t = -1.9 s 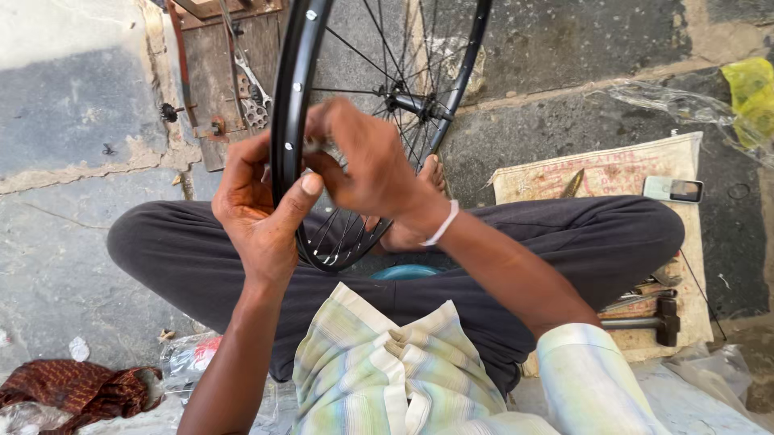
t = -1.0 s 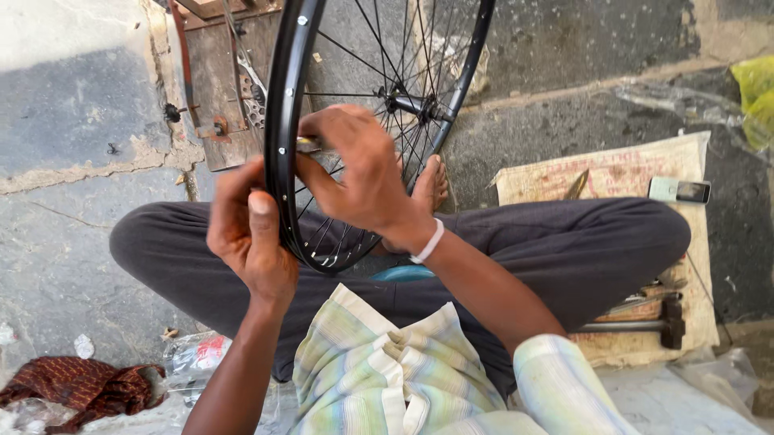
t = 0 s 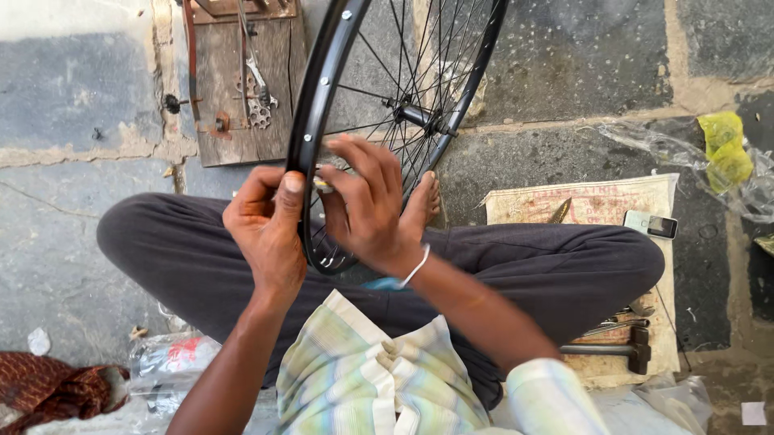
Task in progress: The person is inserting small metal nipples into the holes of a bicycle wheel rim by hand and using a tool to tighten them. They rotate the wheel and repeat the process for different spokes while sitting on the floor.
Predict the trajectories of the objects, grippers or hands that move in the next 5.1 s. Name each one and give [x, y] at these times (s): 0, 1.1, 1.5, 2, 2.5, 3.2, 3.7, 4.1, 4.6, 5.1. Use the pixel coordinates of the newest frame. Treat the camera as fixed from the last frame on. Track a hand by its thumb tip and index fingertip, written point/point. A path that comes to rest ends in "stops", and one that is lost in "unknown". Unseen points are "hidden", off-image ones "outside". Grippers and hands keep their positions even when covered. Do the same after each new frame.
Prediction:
black spoked bicycle wheel: [406, 112] [409, 103] [422, 100] [422, 118] [425, 112] [424, 120] [406, 112] [404, 112] [411, 114] [411, 114]
small round metal spoke wrench: [322, 184] [324, 160] [353, 156] [337, 130] [324, 154] [334, 158] [387, 142] [365, 128] [335, 137] [340, 150]
left hand: [295, 172]/[299, 175] [295, 165]/[300, 161] [314, 198]/[307, 163] [326, 177]/[295, 122] [322, 175]/[297, 136] [336, 187]/[310, 138] [349, 189]/[315, 116] [338, 167]/[301, 98] [333, 168]/[314, 144] [340, 179]/[327, 145]
right hand: [326, 190]/[331, 175] [327, 187]/[321, 147] [343, 158]/[345, 142] [328, 155]/[341, 126] [318, 162]/[331, 143] [321, 154]/[337, 126] [371, 155]/[389, 139] [356, 147]/[365, 117] [327, 171]/[327, 129] [339, 170]/[348, 137]

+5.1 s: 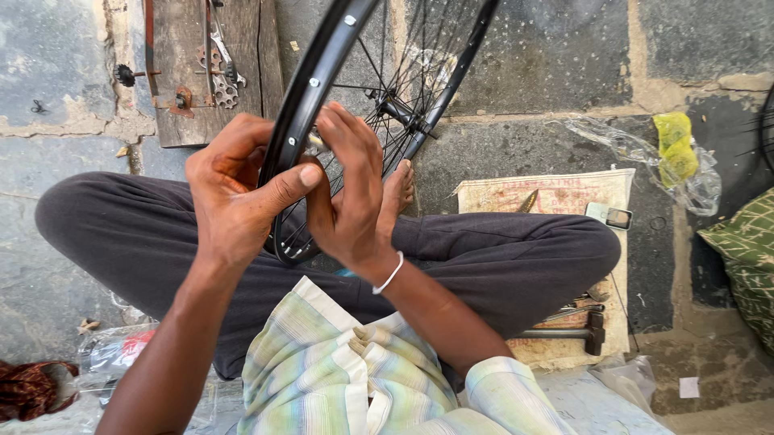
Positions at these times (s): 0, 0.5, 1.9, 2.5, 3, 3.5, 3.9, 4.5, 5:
black spoked bicycle wheel: [389, 106] [379, 116] [404, 116] [406, 118] [395, 112] [399, 109] [391, 110] [378, 110] [388, 115]
small round metal spoke wrench: [314, 141] [328, 155] [314, 139] [347, 144] [304, 145] [292, 142] [294, 143] [305, 171] [308, 184]
left hand: [315, 172]/[302, 135] [327, 185]/[319, 130] [307, 174]/[288, 141] [332, 210]/[312, 141] [297, 187]/[262, 131] [293, 190]/[267, 147] [297, 174]/[282, 143] [264, 176]/[267, 158] [278, 182]/[293, 172]
right hand: [313, 162]/[323, 128] [329, 170]/[341, 132] [302, 156]/[306, 123] [345, 157]/[359, 139] [304, 174]/[305, 129] [277, 168]/[283, 131] [288, 172]/[303, 143] [312, 189]/[314, 151] [303, 200]/[313, 186]

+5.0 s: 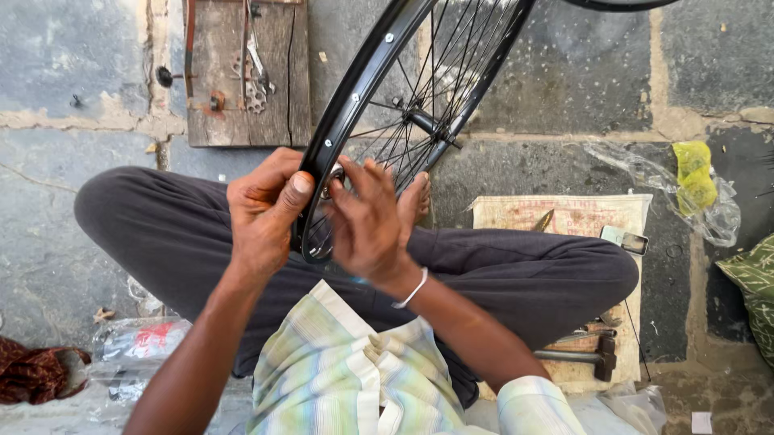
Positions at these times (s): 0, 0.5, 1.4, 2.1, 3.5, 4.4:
black spoked bicycle wheel: [416, 117] [417, 118] [422, 113] [425, 130] [428, 108] [427, 122]
small round metal spoke wrench: [335, 180] [338, 173] [348, 116] [335, 134] hidden [340, 163]
left hand: [308, 177]/[321, 169] [310, 172]/[321, 169] [337, 168]/[303, 107] [337, 165]/[326, 124] [352, 205]/[339, 146] [335, 182]/[317, 141]
right hand: [328, 196]/[340, 182] [328, 198]/[342, 180] [345, 149]/[362, 118] [326, 165]/[340, 137] [386, 138]/[386, 129] [331, 167]/[345, 147]

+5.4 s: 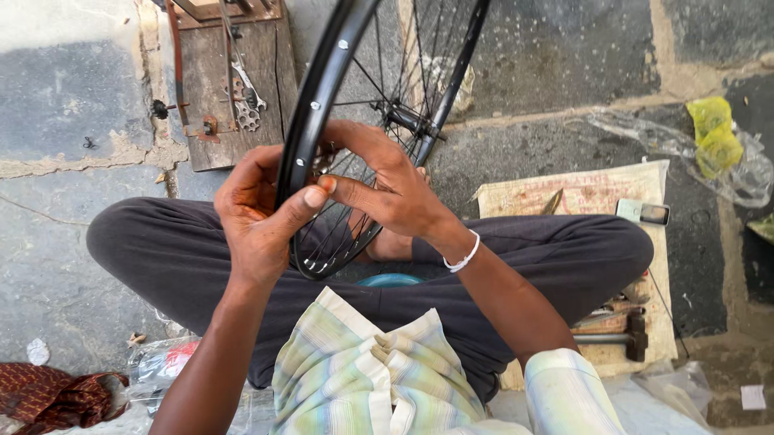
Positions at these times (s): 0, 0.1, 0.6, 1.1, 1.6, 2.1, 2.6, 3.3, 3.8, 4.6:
black spoked bicycle wheel: [397, 115] [404, 114] [401, 111] [413, 117] [407, 115] [390, 120] [381, 119] [379, 103] [381, 124] [398, 132]
small round metal spoke wrench: [324, 157] [332, 153] [373, 134] [317, 172] [324, 175] [356, 182] [316, 188] [317, 171] [315, 136] hidden
left hand: [320, 190]/[300, 151] [333, 188]/[316, 164] [330, 212]/[297, 148] [315, 205]/[283, 171] [326, 204]/[296, 161] [317, 224]/[286, 171] [312, 216]/[292, 199] [310, 228]/[272, 177] [304, 180]/[269, 132] [326, 187]/[306, 139]
right hand: [327, 190]/[321, 137] [325, 177]/[329, 136] [364, 154]/[370, 135] [323, 202]/[309, 147] [306, 171]/[325, 155] [354, 193]/[366, 168] [318, 214]/[298, 189] [316, 180]/[318, 162] [315, 169]/[328, 138] [307, 177]/[322, 152]

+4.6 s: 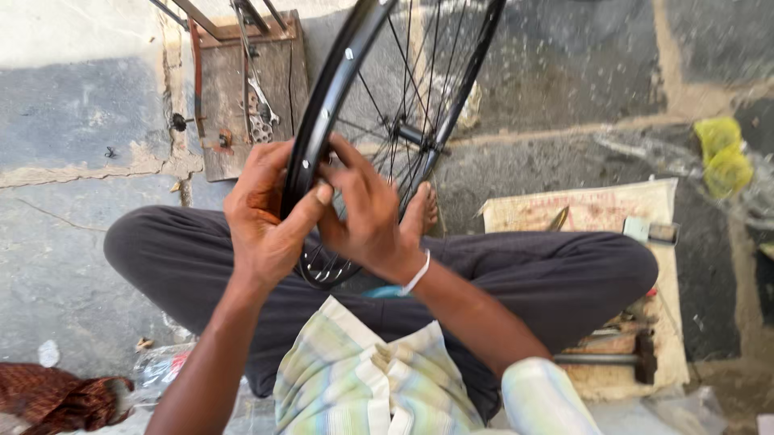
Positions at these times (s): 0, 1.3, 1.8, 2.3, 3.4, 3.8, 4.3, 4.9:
black spoked bicycle wheel: [403, 130] [381, 111] [378, 120] [373, 114] [408, 122] [411, 121] [406, 116] [404, 124]
small round metal spoke wrench: hidden hidden [361, 190] hidden [323, 184] [327, 182] [332, 144] [328, 148]
left hand: [329, 182]/[310, 135] [342, 195]/[329, 139] [350, 198]/[337, 143] [344, 187]/[319, 148] [297, 183]/[301, 183] [290, 214]/[296, 180] [308, 183]/[279, 138] [306, 188]/[295, 152]
right hand: [310, 173]/[326, 148] [332, 180]/[345, 165] [334, 193]/[355, 158] [346, 171]/[347, 133] [327, 215]/[318, 170] [325, 185]/[328, 165] [334, 159]/[340, 133] [323, 161]/[330, 136]

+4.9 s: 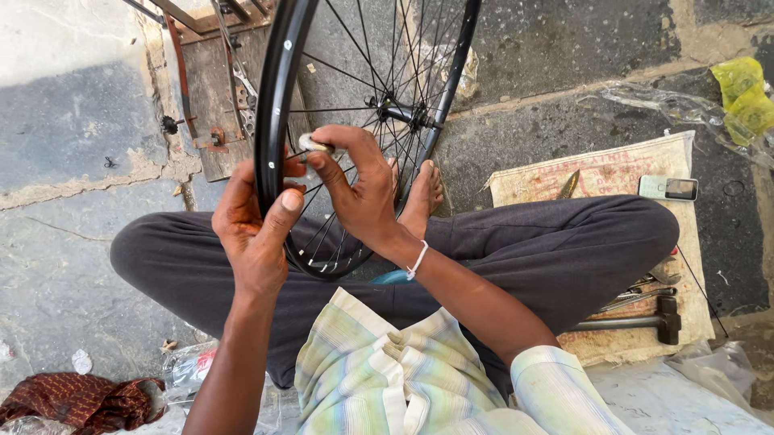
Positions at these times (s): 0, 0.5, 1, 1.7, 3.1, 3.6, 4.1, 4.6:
black spoked bicycle wheel: [389, 111] [395, 111] [372, 103] [340, 120] hidden [328, 107] [397, 129] [398, 131]
small round metal spoke wrench: [316, 144] hidden hidden hidden hidden [500, 159] [349, 201] [341, 201]
left hand: [296, 187]/[282, 152] [308, 200]/[288, 167] [239, 149]/[262, 154] [279, 174]/[296, 168] unknown
right hand: [312, 158]/[316, 131] [298, 190]/[278, 160] [375, 187]/[374, 175] [358, 425]/[345, 416] [435, 73]/[440, 73] [511, 147]/[502, 159] [331, 220]/[348, 202] [331, 217]/[343, 200]

